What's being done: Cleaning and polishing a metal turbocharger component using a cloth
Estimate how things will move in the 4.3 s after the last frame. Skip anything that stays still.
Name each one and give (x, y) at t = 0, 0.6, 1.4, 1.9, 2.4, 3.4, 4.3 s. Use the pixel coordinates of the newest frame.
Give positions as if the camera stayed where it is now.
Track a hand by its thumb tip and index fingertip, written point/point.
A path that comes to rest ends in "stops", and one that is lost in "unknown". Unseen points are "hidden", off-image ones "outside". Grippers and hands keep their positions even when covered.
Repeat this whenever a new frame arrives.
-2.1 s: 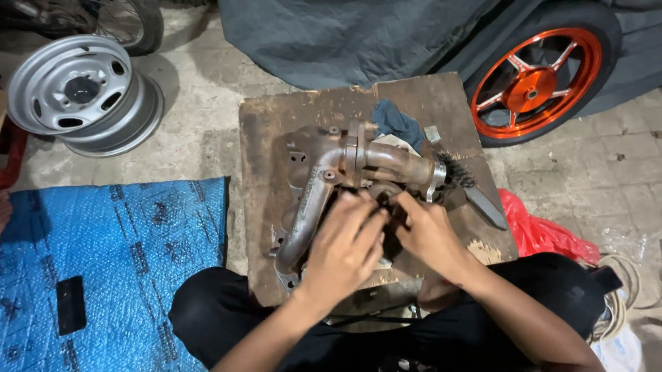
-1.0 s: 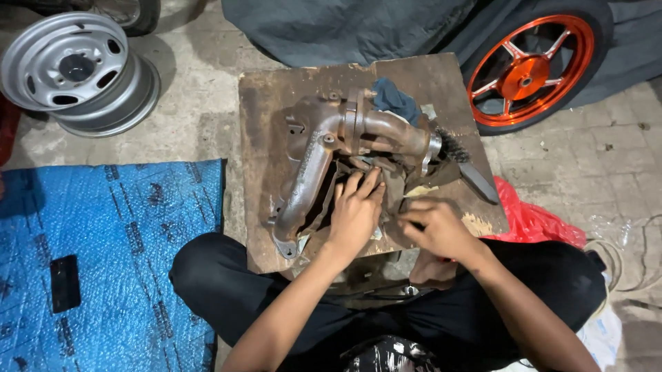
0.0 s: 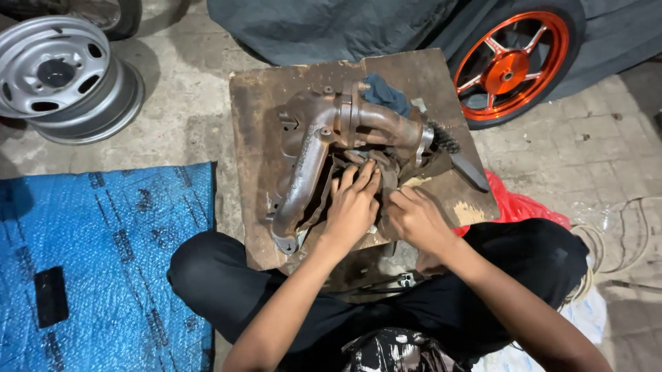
brown rag: (385, 184) (384, 185) (375, 165) (369, 170) stops
left hand: (370, 202)/(377, 174) (371, 203)/(376, 171) (389, 203)/(399, 183) (364, 123)/(362, 81) stops
right hand: (388, 212)/(392, 213) (392, 192)/(390, 190) (424, 154)/(422, 151) (398, 110)/(392, 110) (398, 107)/(394, 108) (393, 121)/(388, 121) (397, 124)/(393, 126)

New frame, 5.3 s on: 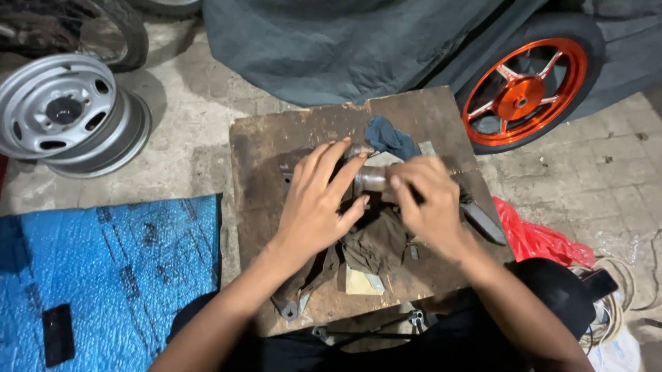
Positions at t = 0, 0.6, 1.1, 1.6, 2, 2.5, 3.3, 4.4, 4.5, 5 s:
right hand: (393, 177)/(390, 181) (377, 180)/(375, 183) (371, 182)/(371, 187) (372, 176)/(370, 182) (381, 163)/(374, 170) (367, 177)/(364, 178) (365, 193)/(361, 193) (366, 245)/(380, 246) (369, 245)/(380, 244) (383, 265)/(380, 267)

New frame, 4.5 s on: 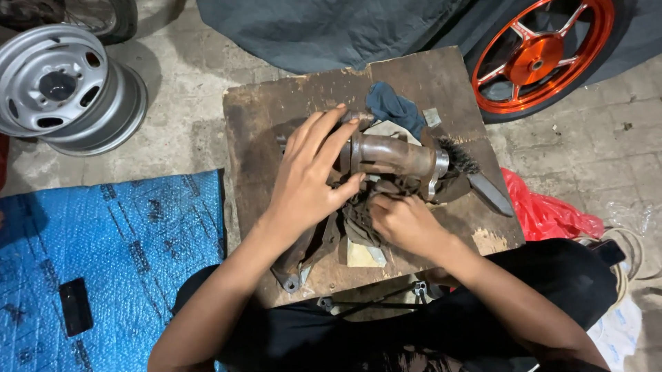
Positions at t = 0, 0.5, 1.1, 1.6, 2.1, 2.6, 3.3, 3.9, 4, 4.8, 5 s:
right hand: (370, 216)/(381, 216) (382, 236)/(379, 238) (397, 166)/(397, 141) (351, 198)/(371, 140) (347, 181)/(361, 133) (361, 160)/(363, 136) (374, 143)/(365, 132) (397, 124)/(396, 153) (400, 125)/(400, 156) (411, 132)/(399, 145) (413, 133)/(393, 139)

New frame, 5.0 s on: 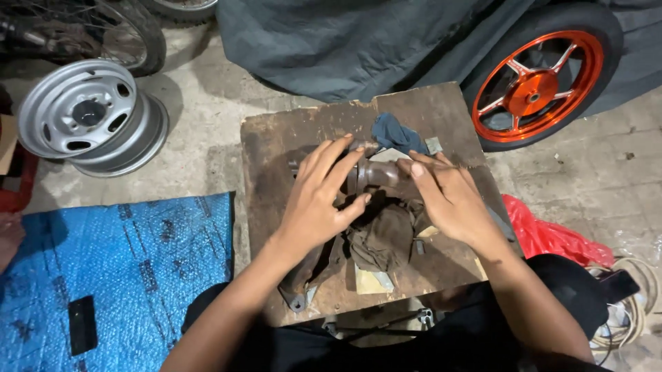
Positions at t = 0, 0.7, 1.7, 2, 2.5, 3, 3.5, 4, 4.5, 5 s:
right hand: (416, 161)/(398, 167) (400, 166)/(385, 157) (377, 198)/(376, 167) (379, 195)/(380, 165) (377, 206)/(383, 174) (393, 186)/(391, 168) (398, 201)/(398, 165) (399, 194)/(400, 164) (385, 201)/(388, 179) (390, 181)/(392, 176)

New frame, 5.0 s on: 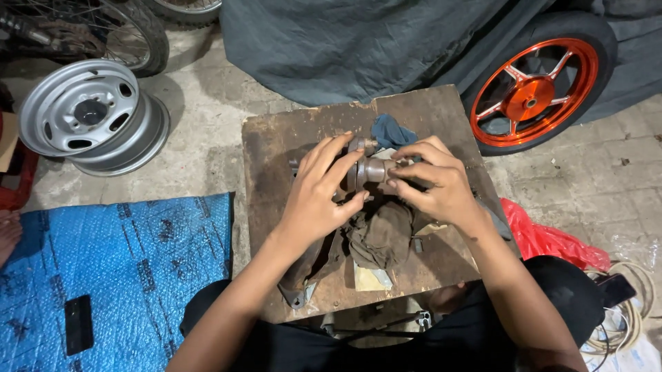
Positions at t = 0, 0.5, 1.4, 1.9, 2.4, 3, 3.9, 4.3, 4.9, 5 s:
right hand: (389, 178)/(391, 174) (392, 172)/(393, 174) (400, 159)/(401, 165) (404, 157)/(396, 161) (407, 160)/(399, 161) (388, 155)/(379, 157) (365, 189)/(372, 163) (361, 197)/(370, 166) (377, 189)/(385, 162) (374, 193)/(383, 162)

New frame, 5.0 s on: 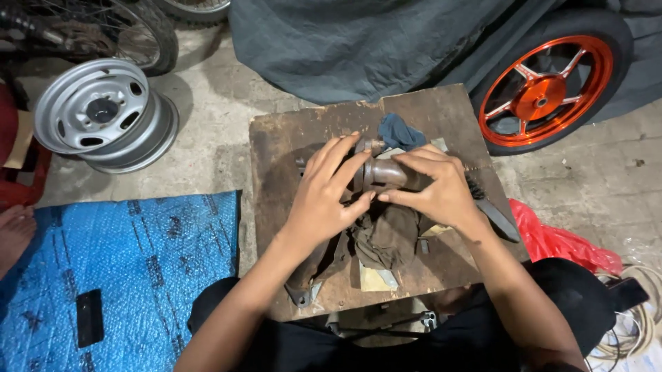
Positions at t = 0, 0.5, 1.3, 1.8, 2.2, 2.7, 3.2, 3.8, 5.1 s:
brown rag: (386, 236) (386, 236) (386, 236) (386, 236) (394, 234) (390, 232) (400, 237) (396, 232) (403, 248)
left hand: (370, 193)/(368, 154) (370, 193)/(367, 153) (370, 193)/(368, 154) (388, 237)/(396, 223) (391, 275)/(387, 244) (397, 295)/(385, 256) (398, 294)/(388, 252) stops
right hand: (381, 194)/(391, 162) (386, 196)/(392, 163) (415, 158)/(413, 159) (412, 227)/(411, 226) (401, 227)/(401, 228) (400, 236)/(406, 244) (410, 259)/(407, 259) (399, 242)/(398, 243) (418, 242)/(413, 242)

